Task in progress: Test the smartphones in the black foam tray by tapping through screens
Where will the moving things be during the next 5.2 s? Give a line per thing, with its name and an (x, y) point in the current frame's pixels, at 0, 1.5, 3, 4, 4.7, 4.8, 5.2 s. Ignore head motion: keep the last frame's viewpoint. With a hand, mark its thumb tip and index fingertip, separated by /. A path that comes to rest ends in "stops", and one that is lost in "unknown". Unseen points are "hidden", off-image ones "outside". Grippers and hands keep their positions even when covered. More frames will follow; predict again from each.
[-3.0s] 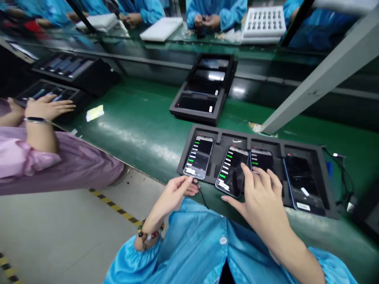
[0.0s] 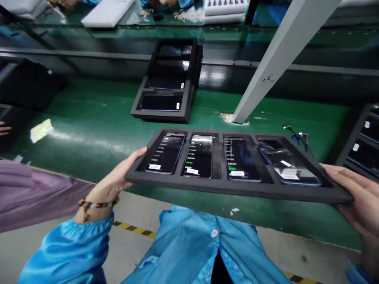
smartphone: (240, 159) (232, 162) stops
smartphone with dark screen: (287, 162) (265, 164) stops
left hand: (147, 149)/(148, 161) (170, 166)/(174, 157) (154, 165)/(163, 157) (159, 152)/(166, 143) (154, 169)/(162, 159) (153, 170)/(162, 161) (153, 172)/(163, 164)
right hand: (322, 172)/(314, 173) (239, 169)/(231, 158) (215, 174)/(202, 162) (224, 152)/(216, 142) (213, 157)/(205, 149) stops

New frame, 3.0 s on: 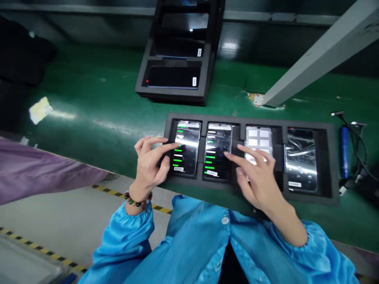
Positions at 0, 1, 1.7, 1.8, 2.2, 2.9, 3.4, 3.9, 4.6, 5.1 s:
left hand: (168, 156)/(177, 146) (173, 140)/(180, 129) (167, 159)/(176, 148) (166, 160)/(176, 150) (167, 163)/(177, 154) (168, 162)/(177, 156) (169, 160)/(177, 153) (168, 160)/(178, 152) (171, 163)/(179, 150) (167, 164)/(177, 155)
right hand: (241, 169)/(227, 156) (255, 144)/(245, 130) (241, 150)/(230, 138) (241, 150)/(230, 138) (242, 150)/(231, 139) (243, 150)/(231, 139) (243, 151)/(231, 140) (242, 151)/(230, 141) (242, 151)/(231, 141) (237, 149)/(227, 138)

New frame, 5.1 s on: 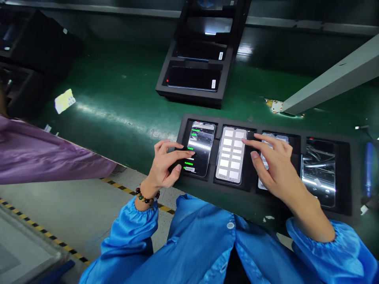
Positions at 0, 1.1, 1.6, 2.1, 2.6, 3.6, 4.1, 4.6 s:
left hand: (182, 163)/(192, 155) (186, 141)/(193, 130) (189, 151)/(196, 138) (182, 179)/(189, 169) (186, 189)/(196, 181) (201, 153)/(212, 140) (193, 139)/(201, 128) (200, 139)/(208, 129)
right hand: (254, 155)/(243, 143) (235, 139)/(225, 130) (234, 150)/(223, 141) (231, 184)/(218, 174) (246, 194)/(231, 185) (254, 153)/(245, 138) (235, 143)/(226, 131) (245, 144)/(237, 132)

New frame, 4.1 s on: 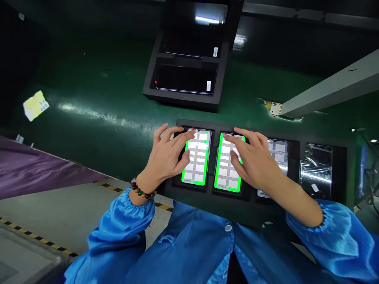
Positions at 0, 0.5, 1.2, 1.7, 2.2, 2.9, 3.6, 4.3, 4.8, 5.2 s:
left hand: (188, 150)/(196, 137) (196, 149)/(204, 138) (182, 193)/(195, 185) (183, 191)/(196, 184) (202, 159)/(212, 145) (187, 154)/(196, 141) (193, 158)/(202, 147) (199, 168)/(208, 159) (186, 171)/(195, 163) (183, 172)/(193, 165)
right hand: (234, 153)/(224, 139) (244, 153)/(235, 140) (242, 200)/(226, 192) (254, 170)/(243, 155) (255, 156)/(243, 142) (245, 160)/(233, 145) (244, 162)/(234, 151) (247, 171)/(236, 159) (240, 191)/(225, 179) (244, 176)/(231, 161)

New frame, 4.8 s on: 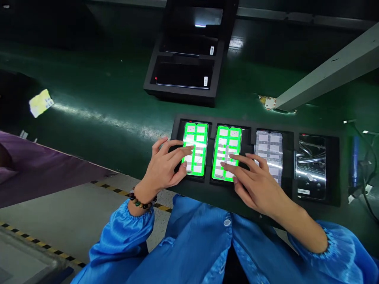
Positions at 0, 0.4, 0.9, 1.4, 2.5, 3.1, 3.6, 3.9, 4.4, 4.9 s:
left hand: (184, 161)/(193, 154) (181, 162)/(191, 155) (176, 157)/(186, 150) (186, 162)/(198, 155) (193, 166)/(203, 157) (179, 168)/(186, 160) (188, 169)/(195, 161) (178, 175)/(185, 169) (192, 182)/(200, 174) (180, 170)/(186, 160)
right hand: (236, 179)/(221, 168) (240, 165)/(227, 151) (242, 173)/(228, 162) (248, 166)/(235, 157) (236, 173)/(223, 161) (228, 178)/(216, 165) (233, 179)/(222, 166) (233, 185)/(219, 173) (236, 183)/(223, 171) (234, 184)/(219, 171)

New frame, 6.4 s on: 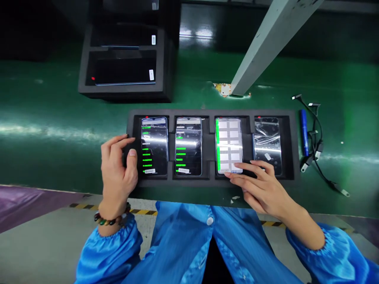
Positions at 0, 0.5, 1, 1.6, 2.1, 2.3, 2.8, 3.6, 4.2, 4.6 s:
right hand: (245, 185)/(230, 182) (260, 180)/(246, 174) (254, 148)/(241, 135) (238, 133)/(226, 124) (241, 134)/(226, 123) (243, 146)/(225, 135) (251, 185)/(233, 179) (241, 177)/(223, 168) (237, 169)/(220, 157) (250, 164)/(237, 153)

